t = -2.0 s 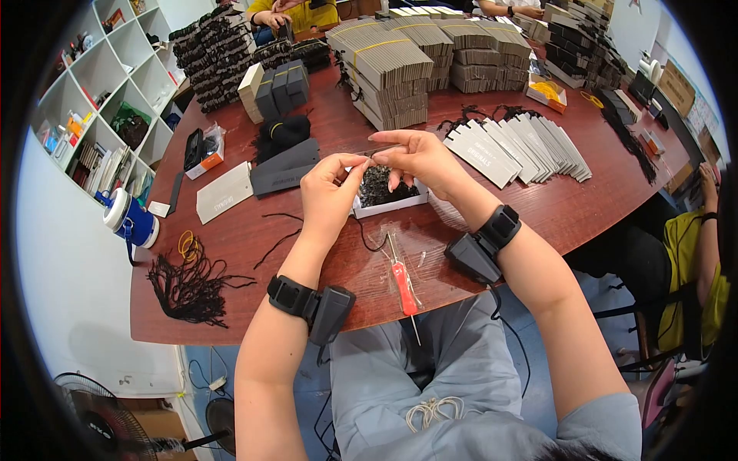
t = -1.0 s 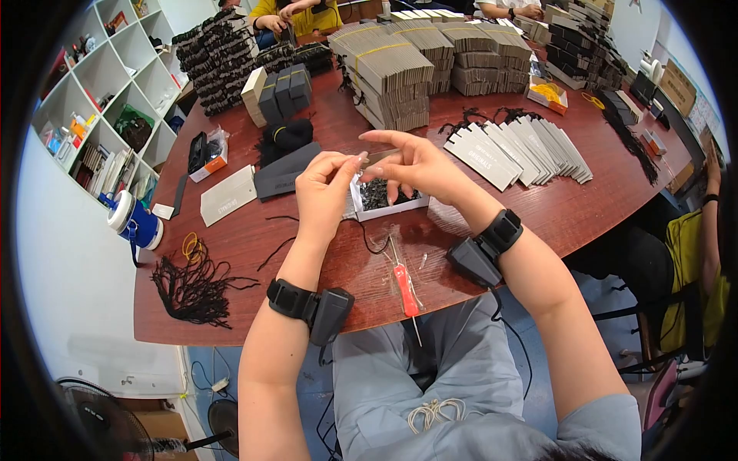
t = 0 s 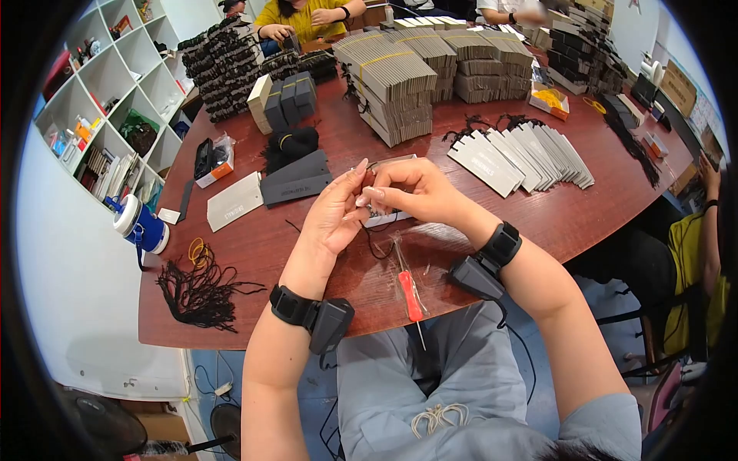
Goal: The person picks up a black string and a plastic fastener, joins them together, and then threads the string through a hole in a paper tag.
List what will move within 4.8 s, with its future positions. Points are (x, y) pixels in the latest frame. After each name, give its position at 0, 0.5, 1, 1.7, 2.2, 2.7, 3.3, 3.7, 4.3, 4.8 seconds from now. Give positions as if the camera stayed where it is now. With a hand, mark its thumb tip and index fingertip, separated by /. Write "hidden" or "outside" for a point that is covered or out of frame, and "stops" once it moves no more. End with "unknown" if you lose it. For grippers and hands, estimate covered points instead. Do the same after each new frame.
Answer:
black string with small fastener: (370, 173) (354, 181) (339, 183) (374, 165) (371, 165) (369, 164) (373, 165) (380, 165) (388, 171) (369, 178)
left hand: (358, 166)/(368, 174) (336, 152)/(349, 153) (324, 151)/(337, 152) (366, 169)/(378, 172) (359, 162)/(372, 162) (357, 161)/(368, 162) (367, 170)/(372, 169) (374, 171)/(374, 161) (385, 185)/(385, 173) (375, 183)/(373, 164)
right hand: (372, 192)/(381, 205) (364, 210)/(388, 230) (364, 236)/(369, 235) (388, 157)/(377, 155) (385, 160)/(374, 162) (383, 158)/(371, 160) (383, 164)/(375, 164) (387, 159)/(384, 159) (393, 149)/(391, 154) (378, 171)/(386, 172)

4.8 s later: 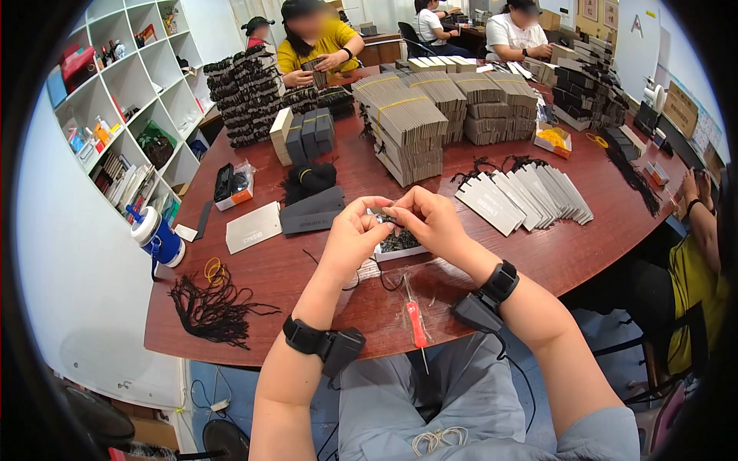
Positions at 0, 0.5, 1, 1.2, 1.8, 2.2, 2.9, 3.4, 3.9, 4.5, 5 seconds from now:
black string with small fastener: (384, 217) (392, 216) (402, 228) (403, 228) (402, 226) (402, 223) (398, 210) (397, 206) (397, 206) (396, 215) (402, 217)
left hand: (390, 221)/(388, 204) (390, 221)/(390, 208) (394, 227)/(398, 221) (393, 228)/(402, 220) (392, 228)/(399, 232) (390, 225)/(398, 231) (388, 216)/(393, 211) (388, 217)/(394, 210) (393, 214)/(397, 210) (395, 218)/(398, 211) (394, 217)/(399, 218)
right hand: (392, 211)/(399, 211) (399, 203)/(398, 207) (395, 214)/(395, 220) (399, 213)/(397, 220) (398, 208)/(395, 221) (399, 206)/(396, 219) (400, 202)/(395, 189) (401, 199)/(396, 188) (399, 198)/(398, 195) (396, 210)/(400, 209) (397, 201)/(396, 207)

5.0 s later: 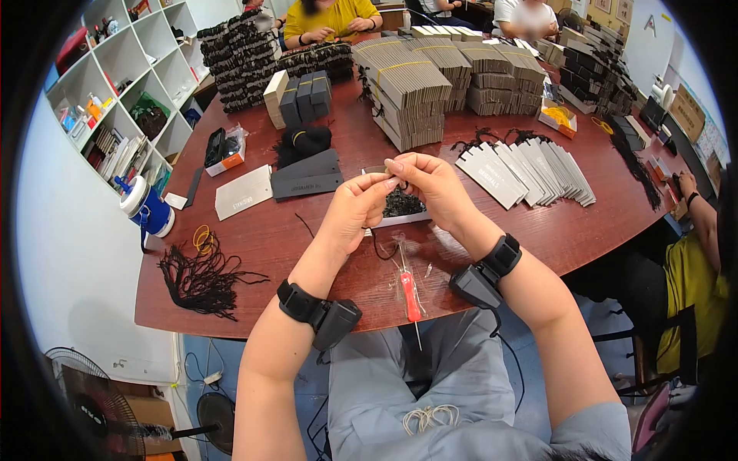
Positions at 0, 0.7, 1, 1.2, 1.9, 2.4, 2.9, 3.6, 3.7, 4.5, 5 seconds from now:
black string with small fastener: (400, 181) (400, 178) (399, 177) (391, 176) (391, 169) (383, 163) (380, 166) (381, 167) (382, 168) (381, 166) (368, 167)
left hand: (391, 181)/(396, 182) (390, 178)/(395, 188) (389, 179)/(397, 187) (383, 176)/(391, 181) (376, 172)/(388, 171) (374, 168)/(380, 162) stops

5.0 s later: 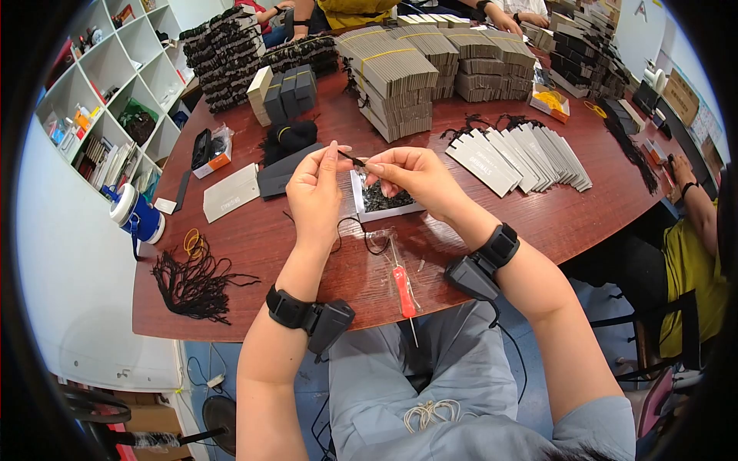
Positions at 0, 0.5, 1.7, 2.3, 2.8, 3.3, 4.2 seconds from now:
black string with small fastener: (353, 159) (349, 163) (354, 174) (366, 160) (356, 161) (359, 164) (357, 159)
left hand: (331, 150)/(344, 150) (322, 148)/(334, 154) (342, 155)/(349, 165) (348, 153)/(352, 167) (330, 146)/(337, 161) (343, 150)/(349, 164) (336, 148)/(339, 162)
right hand: (374, 164)/(366, 168) (372, 170)/(366, 175) (361, 187)/(365, 194) (386, 153)/(374, 152) (380, 155)/(366, 151) (378, 153)/(361, 177) (388, 141)/(364, 167)

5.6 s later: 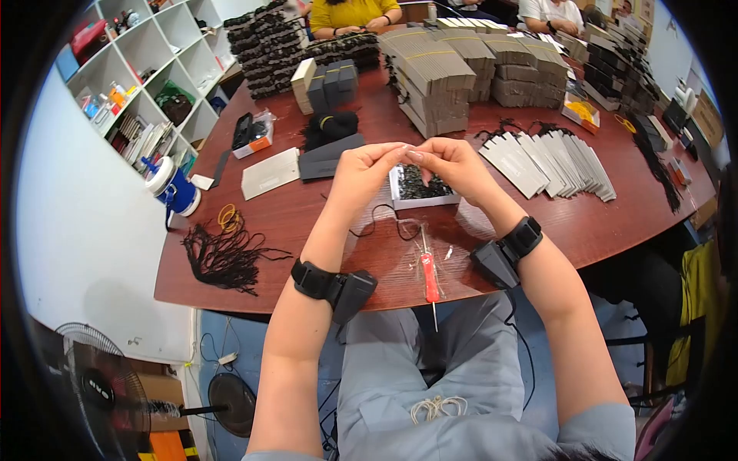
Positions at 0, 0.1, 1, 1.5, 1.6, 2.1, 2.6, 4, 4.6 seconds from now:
black string with small fastener: (411, 151) (411, 151) (422, 132) (421, 130) (421, 130) (420, 127) (415, 140) (436, 337) (445, 332)
light gray paper tag: (271, 173) (271, 173) (338, 163) (338, 158) (341, 157) (408, 164) (441, 319) (427, 317) (427, 319)
dark gray paper tag: (326, 159) (326, 159) (326, 159) (354, 152) (356, 153) hidden hidden hidden hidden
left hand: (404, 147)/(411, 144) (395, 151)/(400, 148) (328, 174)/(334, 153) (335, 173)/(333, 153) (337, 172)/(335, 151) (409, 188)/(402, 158) (421, 336)/(434, 305) (423, 324)/(419, 323) (422, 325)/(422, 318)
right hand: (414, 156)/(411, 161) (414, 155)/(410, 159) (429, 137)/(424, 146) (430, 137)/(425, 146) (429, 138)/(424, 146) (430, 137)/(424, 143) (425, 146)/(418, 152) (447, 347)/(446, 341) (451, 341)/(452, 334)

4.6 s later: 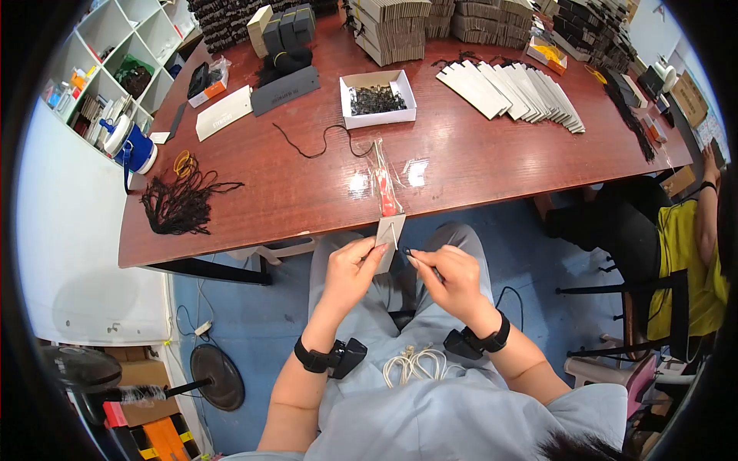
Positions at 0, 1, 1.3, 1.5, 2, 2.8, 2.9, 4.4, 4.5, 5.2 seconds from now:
black string with small fastener: (407, 252) (399, 255) (398, 255) (398, 256) (435, 256) (431, 251) (430, 251) (423, 239) (421, 236) (305, 206)
light gray paper tag: (387, 242) (397, 274) (397, 275) (395, 275) (399, 302) (387, 313) (385, 309) (372, 329) (372, 328) (330, 275)
dark gray paper tag: hidden hidden hidden hidden (408, 314) (384, 341) (382, 336) (376, 352) (376, 352) (353, 283)
left hand: (383, 249)/(382, 242) (378, 274)/(389, 262) (380, 274)/(389, 261) (378, 279)/(387, 266) (389, 308)/(396, 296) (383, 317)/(387, 308) (382, 314)/(385, 304) (367, 332)/(377, 317) (367, 331)/(377, 316) (326, 282)/(330, 263)
right hand: (416, 263)/(416, 255) (406, 256)/(395, 254) (405, 256)/(397, 254) (410, 257)/(403, 252) (450, 248)/(424, 229) (469, 216)/(472, 208) (470, 219)/(474, 211) (484, 203)/(453, 170) (482, 201)/(452, 168) (371, 347)/(378, 328)

